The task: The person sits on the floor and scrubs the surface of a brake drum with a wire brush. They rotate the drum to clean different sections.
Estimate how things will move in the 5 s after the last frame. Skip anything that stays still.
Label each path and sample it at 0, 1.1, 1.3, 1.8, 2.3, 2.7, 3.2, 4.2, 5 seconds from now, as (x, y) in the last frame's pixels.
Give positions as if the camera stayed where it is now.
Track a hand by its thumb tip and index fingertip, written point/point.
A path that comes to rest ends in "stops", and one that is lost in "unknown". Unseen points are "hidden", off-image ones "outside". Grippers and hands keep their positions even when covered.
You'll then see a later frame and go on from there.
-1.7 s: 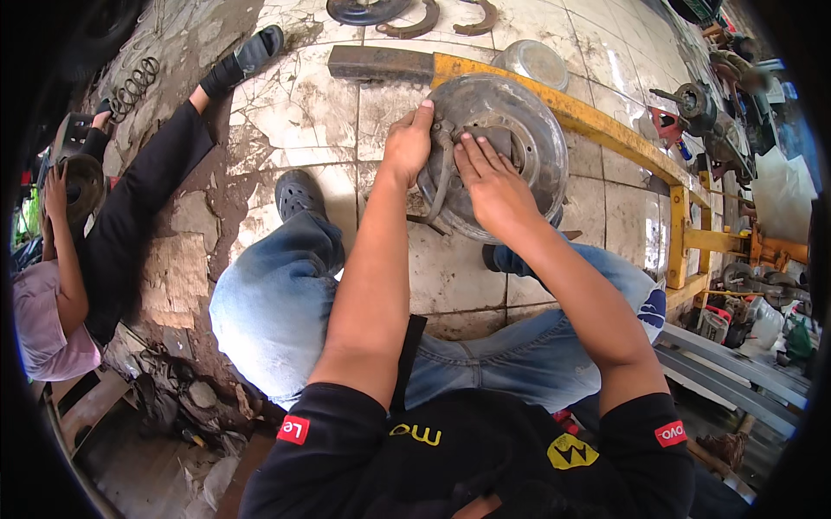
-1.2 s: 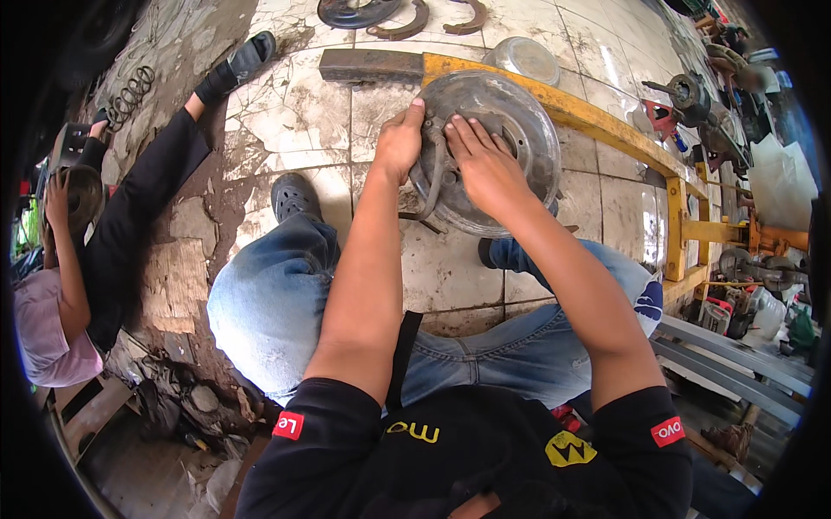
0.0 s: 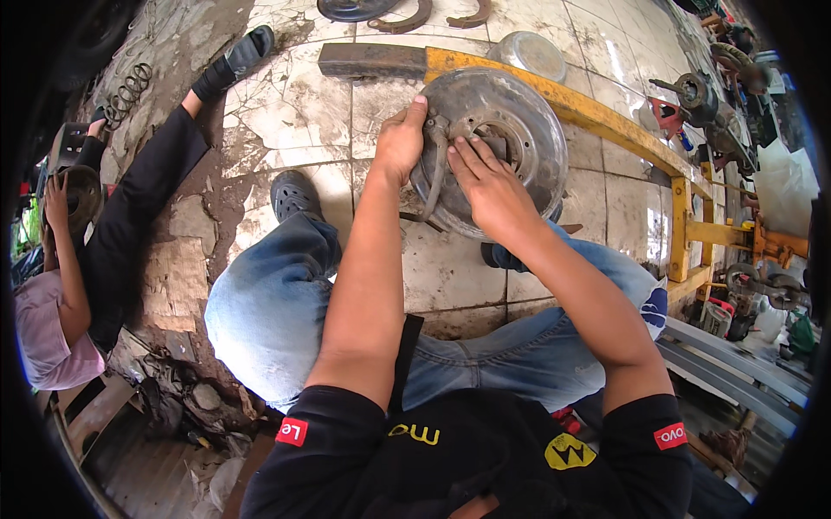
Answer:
small piece of sandpaper: (486, 151) (481, 139) (485, 144) (481, 133) (482, 132) (481, 143) (478, 131) (478, 144) (478, 151)
left hand: (418, 95)/(428, 112) (419, 95)/(430, 110) (418, 95)/(426, 109) (420, 97)/(426, 112) (420, 96)/(427, 110) (420, 97)/(425, 112) (419, 94)/(426, 108) (420, 114)/(433, 125) (429, 119)/(431, 99)
right hand: (472, 177)/(455, 145) (467, 164)/(455, 130) (468, 170)/(457, 136) (468, 157)/(458, 123) (476, 161)/(457, 126) (478, 167)/(458, 132) (475, 162)/(456, 126) (463, 176)/(464, 129) (475, 181)/(469, 134)

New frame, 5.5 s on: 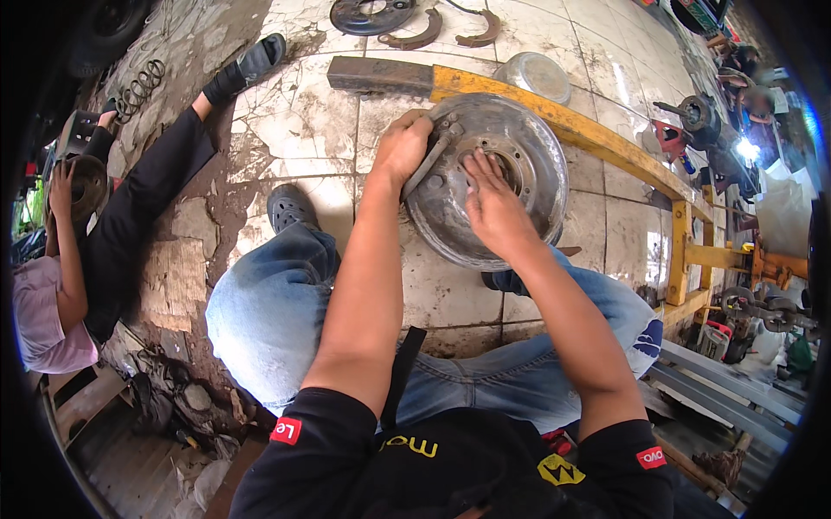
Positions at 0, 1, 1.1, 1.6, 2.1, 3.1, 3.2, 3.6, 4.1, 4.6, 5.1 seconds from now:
small piece of sandpaper: (483, 171) (493, 143) (493, 138) (489, 141) (486, 144) (480, 146) (481, 152) (491, 170) (485, 153) (489, 171) (486, 158)
left hand: (428, 115)/(429, 118) (443, 111)/(429, 127) (444, 111)/(431, 127) (444, 112)/(430, 123) (447, 114)/(423, 124) (446, 112)/(430, 122) (447, 115)/(432, 125) (447, 113)/(434, 125) (445, 113)/(433, 128) stops
right hand: (468, 195)/(471, 155) (458, 182)/(468, 144) (457, 175)/(470, 139) (451, 173)/(473, 138) (447, 178)/(469, 143) (448, 173)/(466, 143) (447, 178)/(466, 149) (444, 186)/(465, 155) (445, 179)/(463, 148) (442, 189)/(463, 158) (439, 179)/(459, 149)

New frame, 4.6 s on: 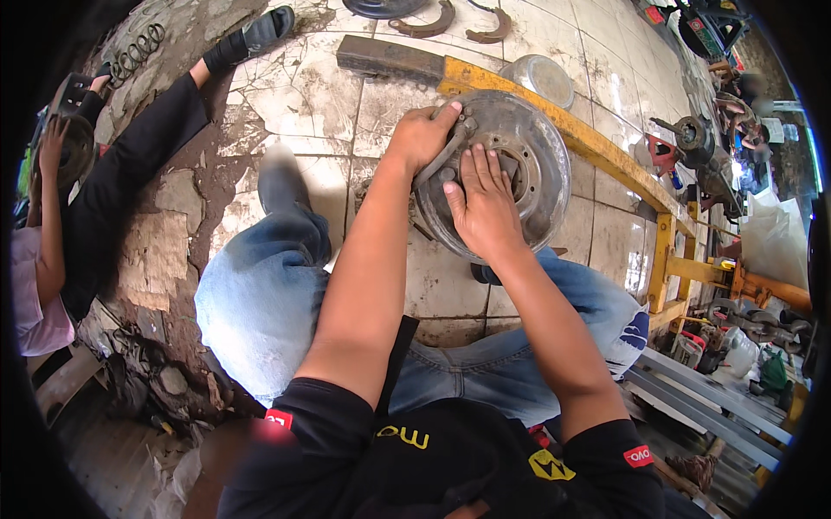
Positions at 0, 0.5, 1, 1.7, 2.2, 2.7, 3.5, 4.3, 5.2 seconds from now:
right hand: (449, 180)/(470, 151) (447, 170)/(468, 142) (441, 172)/(471, 144) (463, 176)/(470, 151) (463, 167)/(471, 140) (462, 180)/(470, 151) (465, 177)/(470, 149) (462, 169)/(470, 143) (462, 176)/(472, 150)

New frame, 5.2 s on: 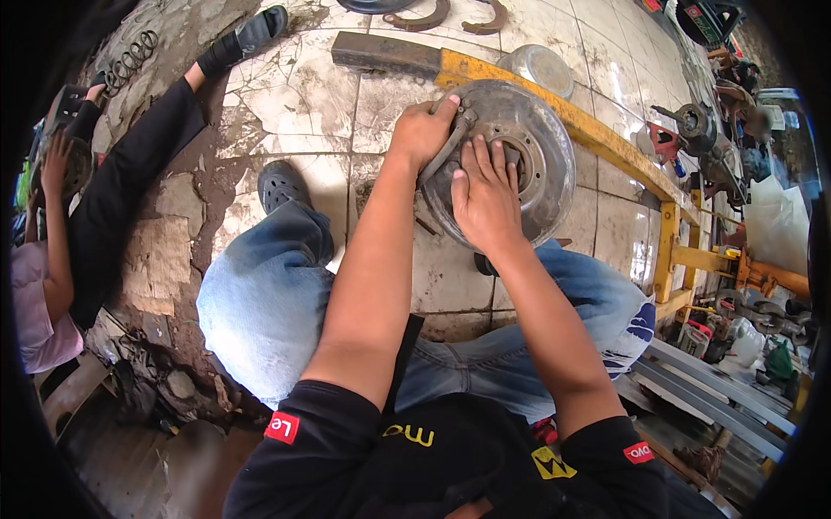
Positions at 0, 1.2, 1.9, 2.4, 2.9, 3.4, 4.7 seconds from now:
small piece of sandpaper: (499, 157) (497, 146) (504, 142) (489, 150) (495, 139) (485, 144) (476, 160)
right hand: (462, 169)/(471, 142) (457, 165)/(467, 137) (494, 167)/(490, 126) (465, 174)/(467, 143) (465, 164)/(471, 136) (480, 160)/(483, 137) (482, 187)/(479, 139)

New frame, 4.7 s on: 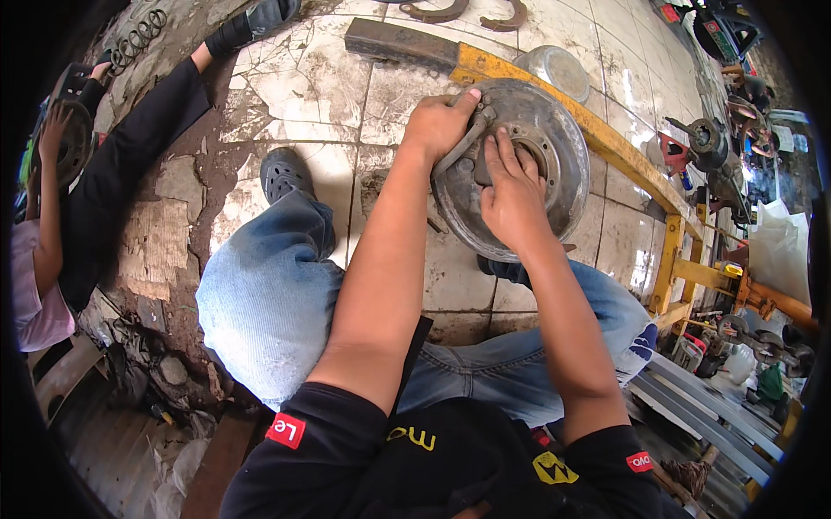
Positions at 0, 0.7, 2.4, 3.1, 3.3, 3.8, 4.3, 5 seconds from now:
small piece of sandpaper: (491, 161) (493, 154) (526, 166) (510, 166) (496, 173) (498, 201) (502, 143) (488, 146)
right hand: (494, 189)/(495, 139) (495, 185)/(491, 141) (550, 168)/(541, 153) (529, 166)/(524, 159) (516, 176)/(515, 174) (514, 210)/(515, 197) (503, 142)/(513, 128) (479, 161)/(488, 138)

